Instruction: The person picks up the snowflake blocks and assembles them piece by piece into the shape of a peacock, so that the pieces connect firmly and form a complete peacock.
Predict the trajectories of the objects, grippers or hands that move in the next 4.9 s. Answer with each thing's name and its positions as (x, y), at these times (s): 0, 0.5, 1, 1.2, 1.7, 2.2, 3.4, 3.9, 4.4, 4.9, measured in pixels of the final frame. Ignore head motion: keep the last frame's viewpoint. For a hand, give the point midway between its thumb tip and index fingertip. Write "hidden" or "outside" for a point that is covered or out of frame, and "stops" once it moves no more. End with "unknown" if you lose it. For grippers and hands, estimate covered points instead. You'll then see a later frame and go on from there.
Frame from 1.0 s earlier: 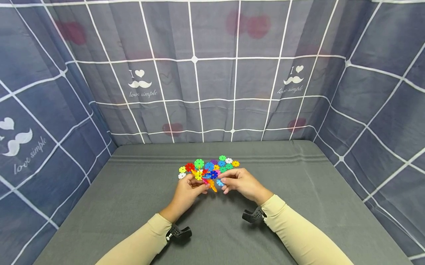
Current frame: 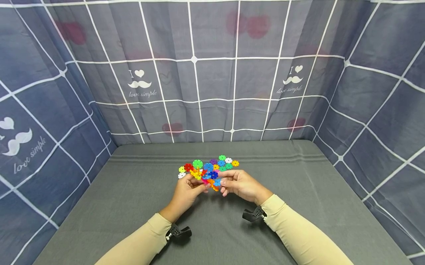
light blue snowflake block: (218, 182) (217, 182) (214, 177) (213, 177) (219, 185) (218, 185) (208, 190) (209, 189) (209, 189) (212, 191)
orange-yellow snowflake block: (235, 163) (235, 163) (235, 163) (235, 163) (236, 171) (224, 176) (209, 183) (209, 181) (208, 182) (213, 185)
right hand: (217, 183) (216, 183) (221, 174) (231, 173) (234, 174) (223, 177) (209, 188) (209, 186) (208, 186) (227, 173)

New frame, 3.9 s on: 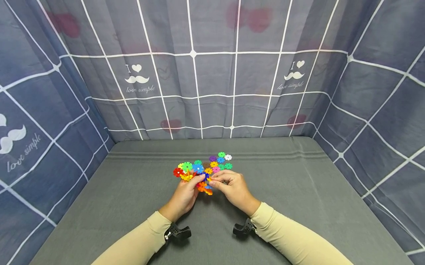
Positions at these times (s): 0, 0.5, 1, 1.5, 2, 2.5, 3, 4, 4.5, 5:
green snowflake block: (228, 166) (228, 166) (228, 167) (234, 177) (225, 176) (215, 179) (215, 180) (214, 184) (211, 174) (212, 176)
left hand: (203, 175) (204, 175) (207, 179) (206, 183) (205, 182) (207, 183) (207, 180) (209, 184) (203, 178) (202, 176)
right hand: (209, 185) (208, 184) (227, 170) (227, 181) (221, 178) (216, 181) (215, 183) (214, 186) (221, 173) (215, 178)

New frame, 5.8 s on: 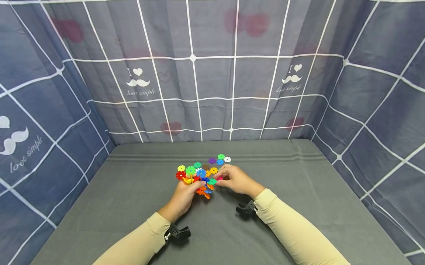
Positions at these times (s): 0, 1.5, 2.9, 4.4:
pink snowflake block: (220, 179) (212, 185) (211, 177) (212, 181)
green snowflake block: hidden hidden (224, 178) (211, 175)
right hand: (213, 184) (212, 188) (223, 182) (212, 176)

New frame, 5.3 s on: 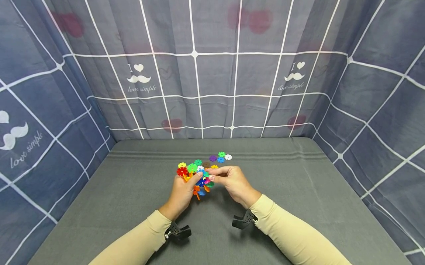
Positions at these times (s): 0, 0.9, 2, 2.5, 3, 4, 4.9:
green snowflake block: (211, 184) (210, 185) (212, 190) (213, 191) (212, 195) (212, 197) (208, 185)
pink snowflake block: (207, 181) (208, 179) (211, 185) (212, 186) (212, 190) (213, 192) (208, 179)
orange-yellow snowflake block: (214, 167) (214, 168) (213, 175) (213, 175) (213, 179) (213, 183) (206, 169)
left hand: (199, 172) (199, 173) (204, 177) (204, 177) (206, 180) (208, 183) (194, 169)
right hand: (207, 176) (213, 171) (213, 178) (212, 177) (214, 182) (214, 185) (205, 178)

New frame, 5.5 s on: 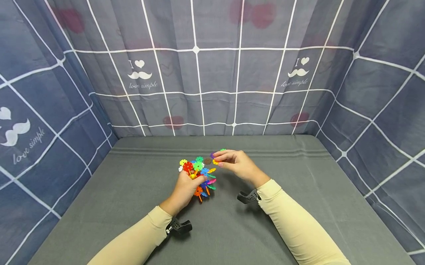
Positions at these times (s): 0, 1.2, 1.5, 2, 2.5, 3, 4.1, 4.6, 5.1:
orange-yellow snowflake block: (212, 171) hidden hidden (207, 164) (210, 170) (213, 173) (214, 177) (215, 179) (206, 169)
orange-yellow snowflake block: (215, 162) (213, 177) (212, 176) (203, 161) (207, 166) (209, 170) hidden hidden (203, 166)
white snowflake block: (230, 154) (230, 154) (230, 154) (230, 154) (229, 155) (230, 169) (209, 171) (202, 230) (202, 230)
left hand: (204, 175) (204, 182) (204, 180) (197, 170) (195, 168) (196, 169) (199, 170) (201, 171) (189, 166)
right hand: (215, 165) (212, 182) (211, 181) (226, 159) (229, 162) (230, 170) (211, 172) (210, 173) (202, 238)

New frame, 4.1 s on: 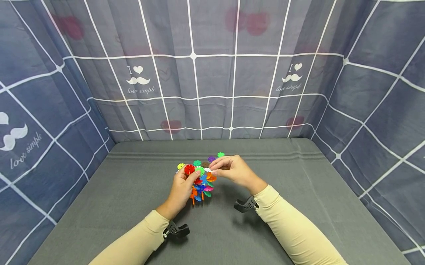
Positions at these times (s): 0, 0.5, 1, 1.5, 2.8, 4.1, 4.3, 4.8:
pink snowflake block: (209, 189) (210, 191) (202, 182) (204, 184) (210, 191) stops
orange-yellow snowflake block: (212, 179) (213, 181) (204, 172) (205, 173) (213, 181) stops
orange-yellow snowflake block: hidden hidden (201, 169) (202, 171) (211, 177) hidden hidden hidden
white snowflake block: (208, 170) (202, 223) (202, 223) (199, 242) (211, 169) (211, 174) stops
left hand: (197, 173) (199, 173) (187, 169) (188, 170) (200, 173) stops
right hand: (209, 174) (208, 175) (200, 240) (197, 252) (211, 173) (210, 177) stops

